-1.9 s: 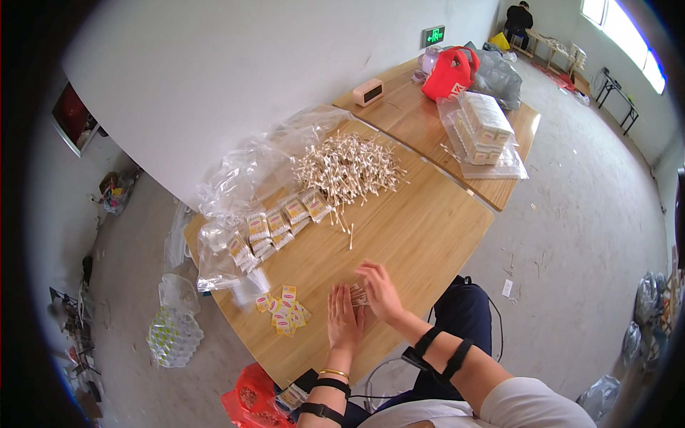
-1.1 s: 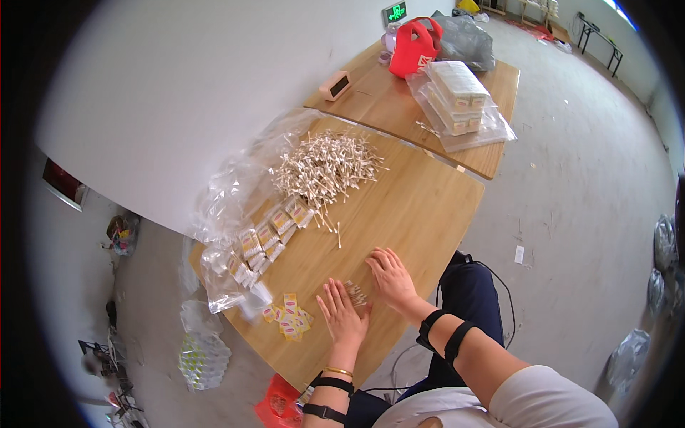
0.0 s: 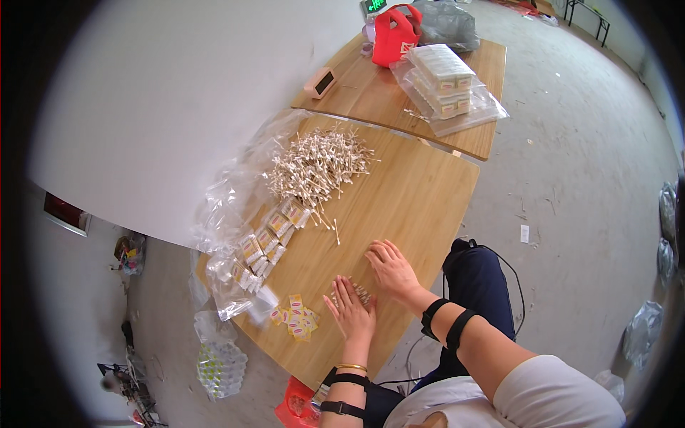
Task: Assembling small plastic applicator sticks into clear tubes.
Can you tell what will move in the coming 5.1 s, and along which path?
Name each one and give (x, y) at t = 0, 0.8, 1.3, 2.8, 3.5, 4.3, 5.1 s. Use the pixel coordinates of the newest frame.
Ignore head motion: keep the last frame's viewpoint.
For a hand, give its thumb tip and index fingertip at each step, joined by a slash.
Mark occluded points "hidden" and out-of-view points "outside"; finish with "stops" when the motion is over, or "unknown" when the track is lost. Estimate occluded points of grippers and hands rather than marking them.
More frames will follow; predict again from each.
bunch of cotton swabs: (356, 293) (360, 299) (361, 299) (362, 304) (367, 307) (372, 303) (364, 311)
left hand: (374, 296)/(343, 279) (380, 311)/(348, 292) (378, 310)/(349, 291) (369, 320)/(336, 307) (381, 315)/(354, 295) (386, 318)/(360, 301) unknown
right hand: (375, 270)/(368, 252) (373, 269)/(368, 253) (374, 266)/(368, 253) (377, 321)/(367, 284) (373, 318)/(360, 287) (363, 270)/(360, 269) (373, 324)/(360, 293)

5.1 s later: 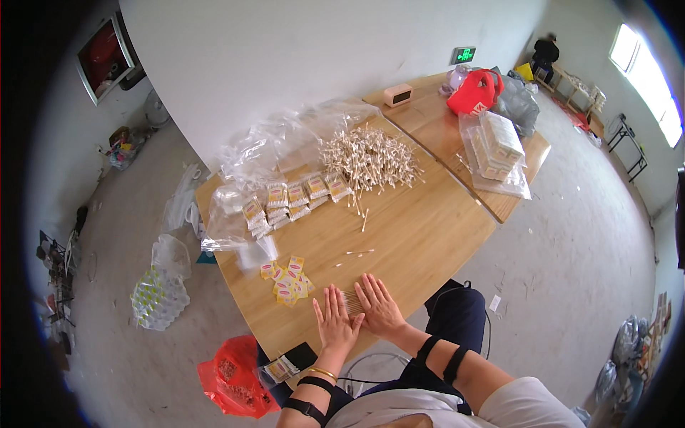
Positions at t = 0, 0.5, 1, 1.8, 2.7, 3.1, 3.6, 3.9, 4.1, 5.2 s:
bunch of cotton swabs: (352, 302) (351, 302) (326, 327) hidden (300, 356) (291, 362) hidden hidden hidden hidden
right hand: (354, 317)/(358, 283) (351, 316)/(356, 283) (329, 342)/(329, 307) unknown

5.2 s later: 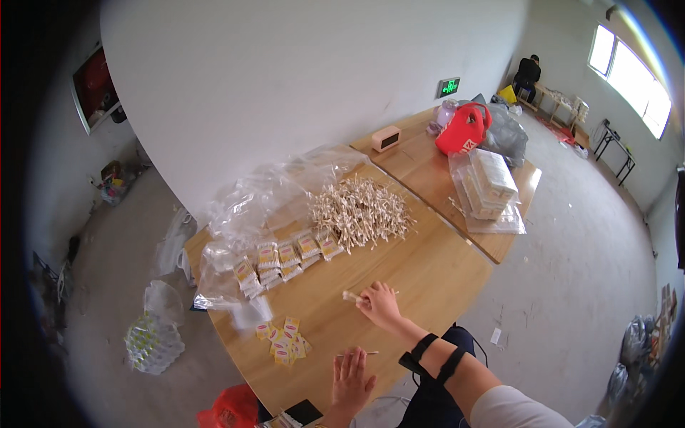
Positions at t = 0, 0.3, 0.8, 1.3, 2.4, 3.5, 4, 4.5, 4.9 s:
bunch of cotton swabs: (353, 296) (362, 332) (369, 330) (365, 327) (355, 335) (362, 346) (364, 342) stops
left hand: (376, 377)/(361, 353) (380, 375)/(363, 350) (374, 356)/(353, 331) (369, 339)/(344, 318) (340, 351)/(336, 349) (360, 359)/(348, 336) (363, 354)/(351, 329) stops
right hand: (358, 306)/(363, 300) (379, 325)/(375, 308) (387, 309)/(385, 309) (374, 303)/(373, 302) (379, 336)/(379, 333) (373, 333)/(366, 326) (374, 291)/(368, 281) (353, 258)/(346, 255) (386, 296)/(386, 287)

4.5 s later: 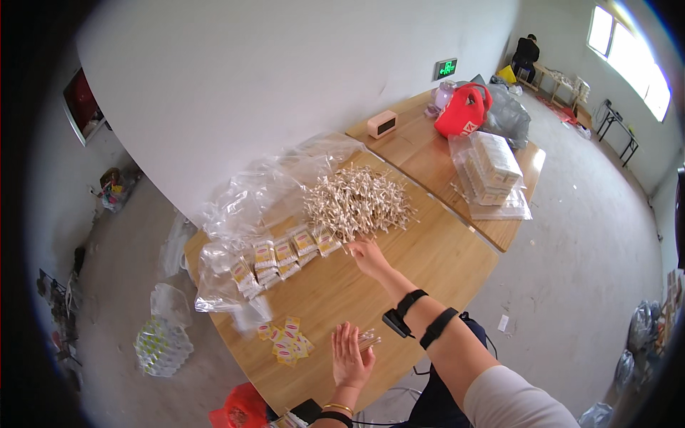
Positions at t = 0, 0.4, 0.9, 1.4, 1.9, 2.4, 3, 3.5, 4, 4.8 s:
bunch of cotton swabs: (368, 337) (368, 337) (369, 336) (370, 335) (373, 331) (362, 333) (363, 333) (360, 334) (352, 341) (354, 340)
left hand: (370, 350)/(356, 328) (370, 347)/(355, 327) (371, 347)/(355, 327) (372, 347)/(357, 322) (374, 346)/(357, 320) (371, 353)/(344, 328) (373, 352)/(350, 325) (375, 353)/(348, 327) (360, 356)/(328, 335) (364, 345)/(342, 326)
right hand: (352, 251)/(345, 247) (387, 289)/(388, 279) (370, 295)/(377, 277) (367, 321)/(367, 312) (395, 287)/(401, 284) (365, 318)/(363, 316) (376, 310)/(371, 301) (382, 314)/(382, 301) (360, 357)/(362, 321) unknown

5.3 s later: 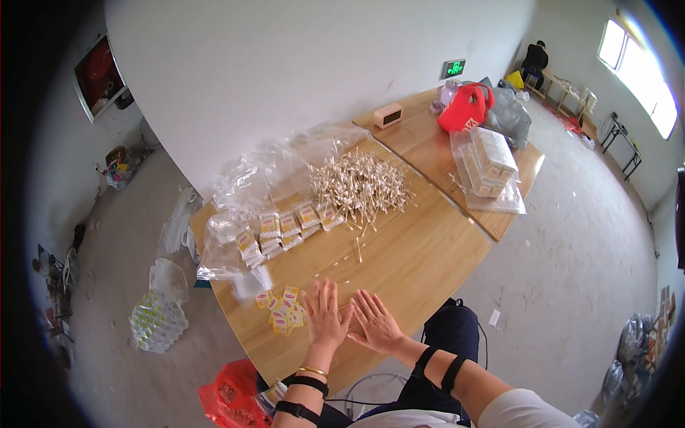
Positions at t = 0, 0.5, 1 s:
left hand: (352, 305)/(330, 283) (354, 329)/(325, 309) (362, 330)/(334, 308)

